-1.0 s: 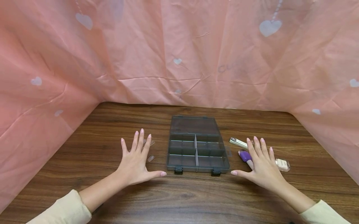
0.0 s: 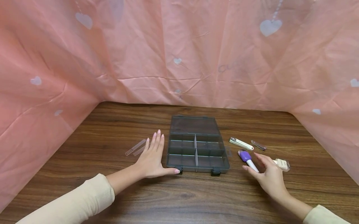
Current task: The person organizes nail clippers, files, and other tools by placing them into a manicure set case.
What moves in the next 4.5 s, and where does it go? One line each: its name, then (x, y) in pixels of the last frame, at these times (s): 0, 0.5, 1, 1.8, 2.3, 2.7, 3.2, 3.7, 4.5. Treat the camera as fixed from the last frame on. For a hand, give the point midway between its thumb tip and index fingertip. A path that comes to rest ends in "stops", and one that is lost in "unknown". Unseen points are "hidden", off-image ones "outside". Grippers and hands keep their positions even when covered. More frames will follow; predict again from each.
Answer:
purple nail polish bottle: (247, 159) (247, 159) (247, 159) (248, 158) (245, 157) (244, 151) (238, 144) (225, 141) (210, 141)
right hand: (252, 160) (256, 168) (257, 170) (260, 166) (259, 163) (258, 156) (252, 147) (239, 143) (222, 142)

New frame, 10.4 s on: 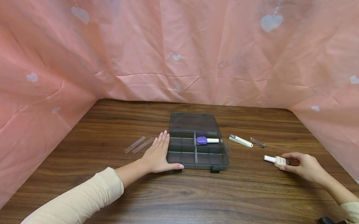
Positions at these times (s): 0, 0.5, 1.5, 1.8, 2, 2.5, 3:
cream nail polish bottle: (277, 161) (272, 159) (257, 151) (252, 147) (248, 146) (236, 142) hidden
right hand: (284, 163) (279, 161) (265, 154) (260, 149) (256, 148) (244, 144) unknown

